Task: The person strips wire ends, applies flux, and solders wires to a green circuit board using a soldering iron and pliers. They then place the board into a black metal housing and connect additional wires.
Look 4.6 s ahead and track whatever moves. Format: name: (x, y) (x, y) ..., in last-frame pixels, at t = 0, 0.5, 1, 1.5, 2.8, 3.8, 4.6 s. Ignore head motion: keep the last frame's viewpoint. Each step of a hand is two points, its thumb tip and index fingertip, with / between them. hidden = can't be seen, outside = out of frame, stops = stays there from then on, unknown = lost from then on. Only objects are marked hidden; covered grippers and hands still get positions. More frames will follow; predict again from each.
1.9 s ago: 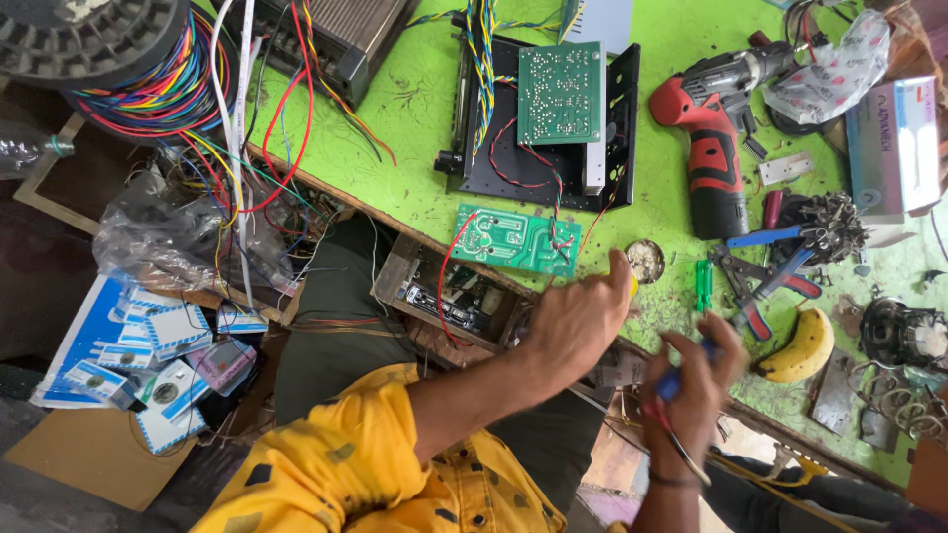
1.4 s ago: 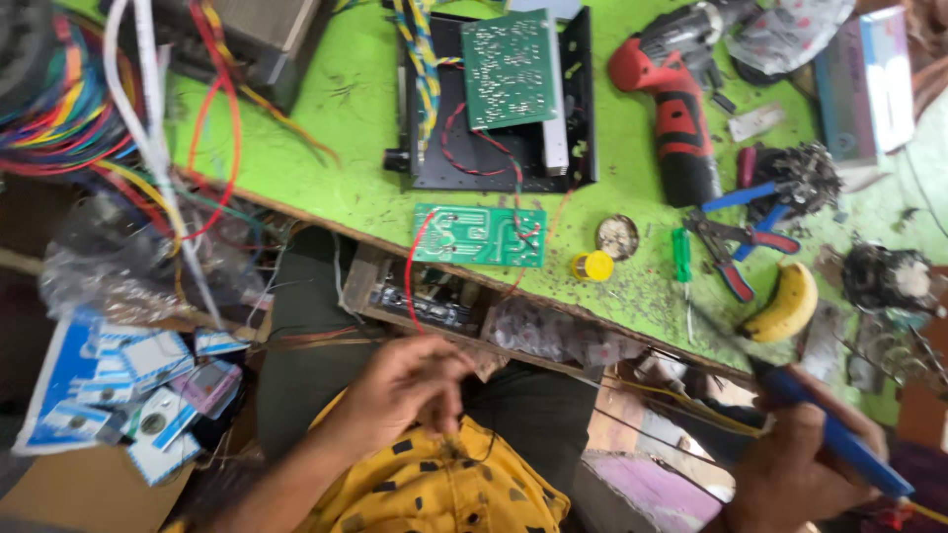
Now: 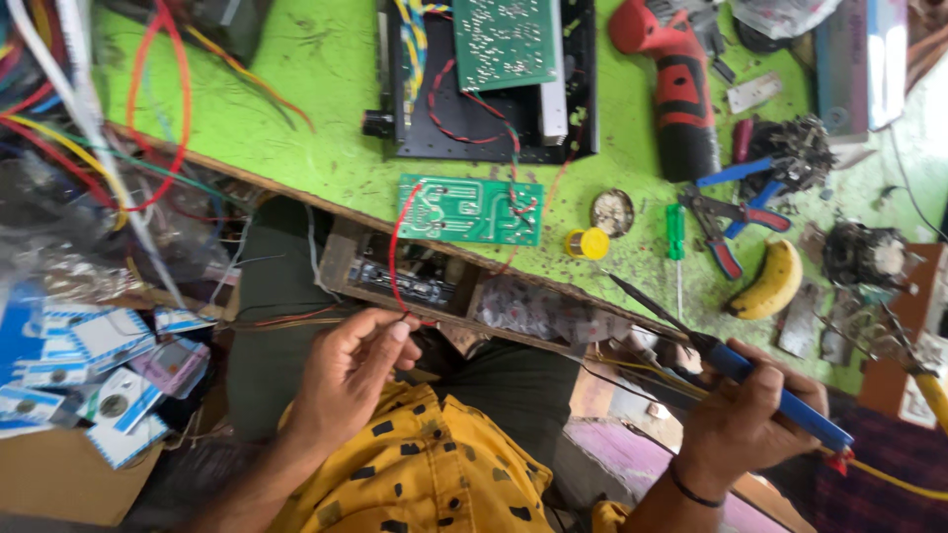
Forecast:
blue-handled soldering iron: (733, 364) (750, 368) (577, 308) (554, 286) (565, 278) (600, 271) (600, 262)
small green circuit board with capacitors: (470, 210) (470, 210) (468, 194) (471, 192) (469, 188) (482, 178) (488, 175)
left hand: (401, 331)/(413, 330) (403, 246)/(367, 186) (428, 229)/(389, 152) (424, 225)/(398, 153) (423, 223)/(398, 148) (438, 198)/(421, 205) (443, 191)/(419, 203)
right hand: (774, 370)/(768, 373) (796, 367)/(798, 361) (571, 318)/(609, 302) (547, 299)/(588, 276) (560, 289)/(607, 267) (613, 287)/(640, 273) (616, 279)/(646, 261)

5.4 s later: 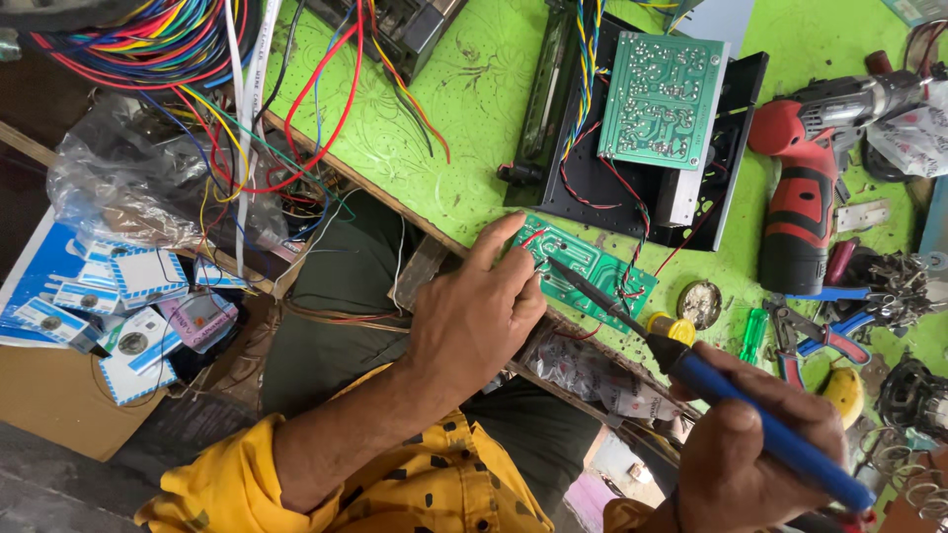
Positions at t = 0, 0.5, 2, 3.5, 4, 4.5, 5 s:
blue-handled soldering iron: (708, 382) (710, 390) (715, 405) (702, 421) (725, 422) (727, 434) outside
small green circuit board with capacitors: (585, 271) (589, 273) (598, 276) (601, 279) (602, 279) (601, 280) (549, 272)
left hand: (529, 283)/(509, 286) (538, 284)/(518, 279) (552, 289)/(529, 284) (555, 290)/(534, 291) (555, 289)/(536, 290) (556, 290)/(534, 290) (529, 303)/(505, 299)
right hand: (741, 411)/(754, 391) (730, 399)/(743, 398) (737, 425)/(749, 417) (728, 453)/(741, 438) (769, 475)/(776, 452) (779, 483)/(783, 459) outside

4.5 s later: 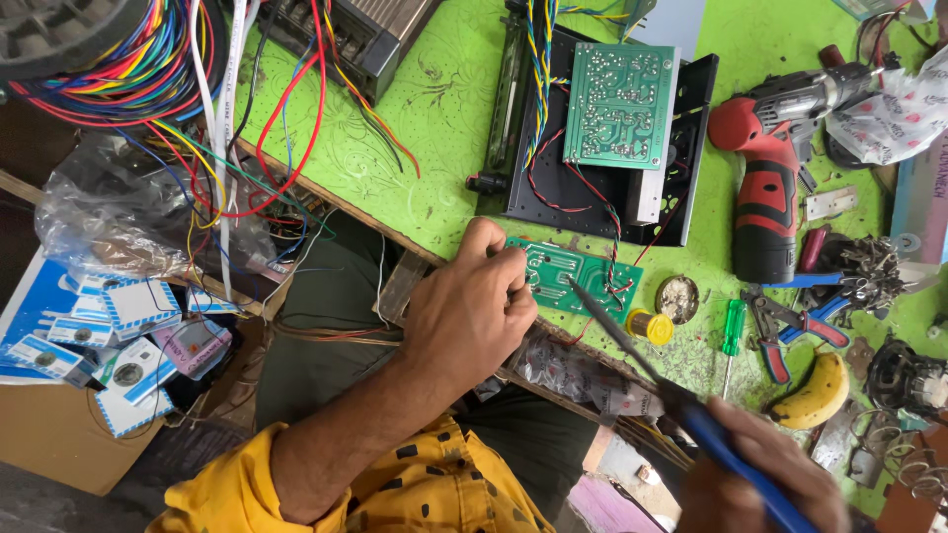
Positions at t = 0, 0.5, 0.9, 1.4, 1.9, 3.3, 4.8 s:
blue-handled soldering iron: (696, 420) outside outside outside stops
small green circuit board with capacitors: (573, 280) (523, 276) (501, 284) (526, 302) (548, 311) (579, 313) (556, 268)
red lead wire: (508, 245) (508, 245) (508, 245) (508, 245) hidden hidden (329, 338)
thin black lead wire: hidden hidden (455, 300) hidden hidden hidden (312, 336)
left hand: (525, 292)/(504, 293) (500, 306)/(477, 303) (420, 308)/(388, 292) (499, 329)/(471, 271) (529, 371)/(546, 316) (524, 329)/(586, 296) (125, 427)/(159, 382)
right hand: (748, 465)/(752, 442) outside outside (760, 523)/(765, 512) (450, 364)/(469, 357) (610, 422)/(704, 349) (587, 299)/(600, 250)

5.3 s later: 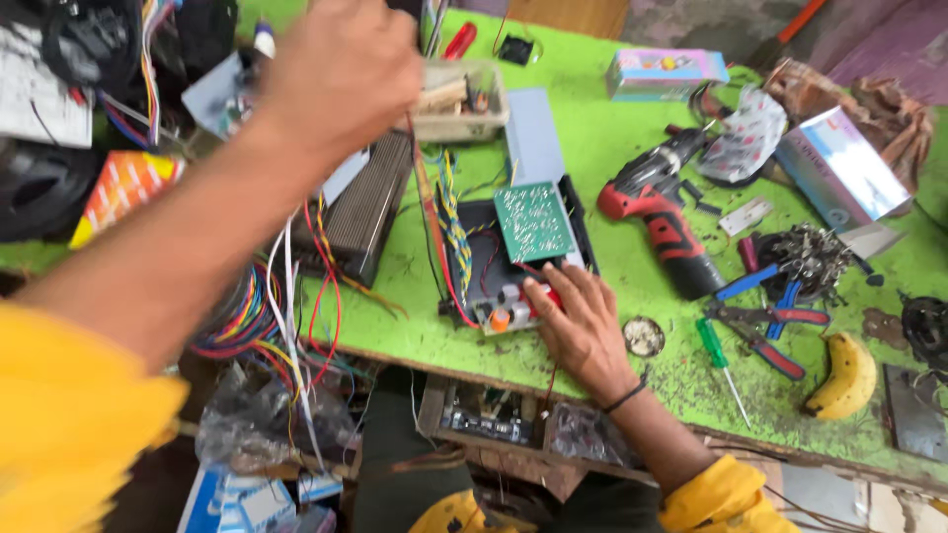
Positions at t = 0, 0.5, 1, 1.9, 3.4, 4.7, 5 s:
small green circuit board with capacitors: (524, 308) (526, 299) (520, 291) (544, 295) (551, 274) (523, 279) (521, 278)
red lead wire: (432, 222) (588, 167) (661, 109) (517, 202) stops
thin black lead wire: (424, 215) (594, 112) (556, 102) (582, 102) stops
left hand: (404, 77)/(380, 75) (639, 134)/(638, 132) (616, 148)/(624, 142) (490, 312)/(490, 309) (519, 299)/(506, 284) (482, 144)/(554, 116) (529, 162)/(578, 117)
right hand: (541, 320)/(529, 281) (557, 309)/(540, 271) (538, 312)/(542, 265) (545, 328)/(546, 284) (562, 309)/(565, 273) (543, 296)/(532, 259) (529, 296)/(533, 264)

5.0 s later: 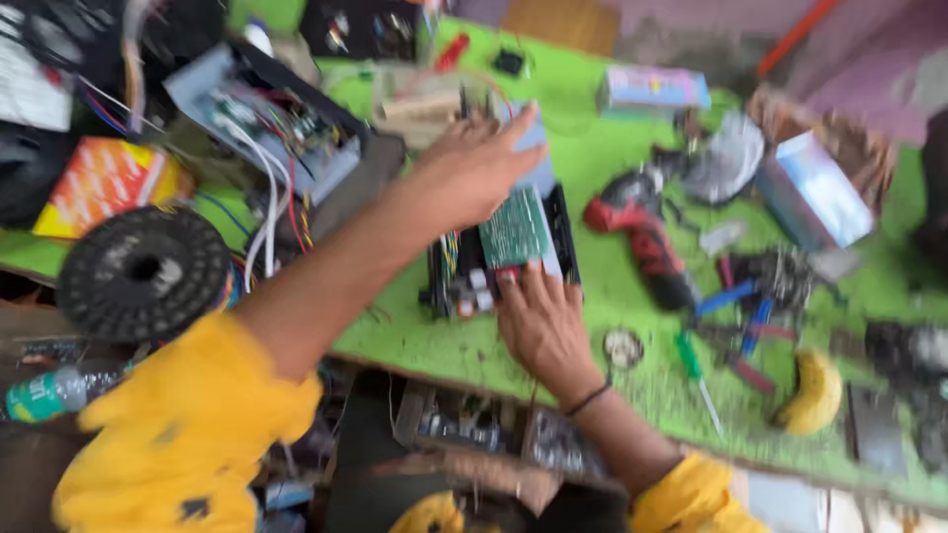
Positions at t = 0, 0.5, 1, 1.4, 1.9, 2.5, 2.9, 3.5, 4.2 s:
small green circuit board with capacitors: (496, 289) (505, 296) (514, 303) stops
left hand: (507, 176)/(556, 135) outside outside/(420, 524) (396, 510)/(392, 486) (416, 459)/(391, 431) (396, 446)/(387, 440) (404, 458)/(394, 452) (404, 445)/(391, 437) (405, 481)/(390, 461)
right hand: (503, 308)/(507, 276) (756, 419)/(746, 426) (709, 396)/(703, 412) (703, 396)/(696, 408) (708, 397)/(703, 401) (700, 394)/(698, 402) (710, 423)/(706, 424) (709, 414)/(708, 414) (670, 374)/(678, 385)

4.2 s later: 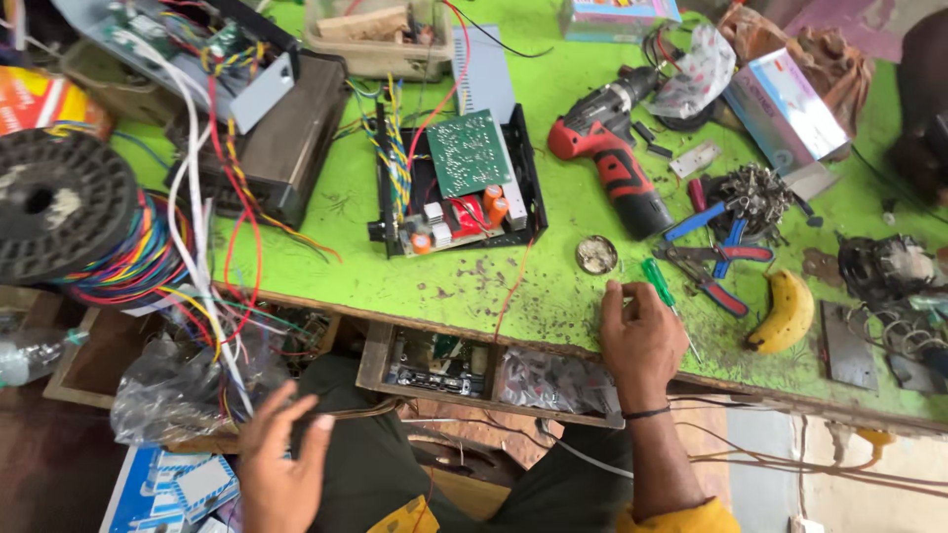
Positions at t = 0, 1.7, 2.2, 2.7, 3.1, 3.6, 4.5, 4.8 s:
white cable: (592, 460) (592, 460) (592, 460) (592, 460) (592, 460) outside hidden hidden
left hand: (326, 419)/(309, 400) (417, 182)/(390, 147) unknown
right hand: (611, 287)/(622, 299) (563, 225)/(572, 205) outside outside outside outside (528, 398)/(524, 407) (561, 369)/(572, 386)

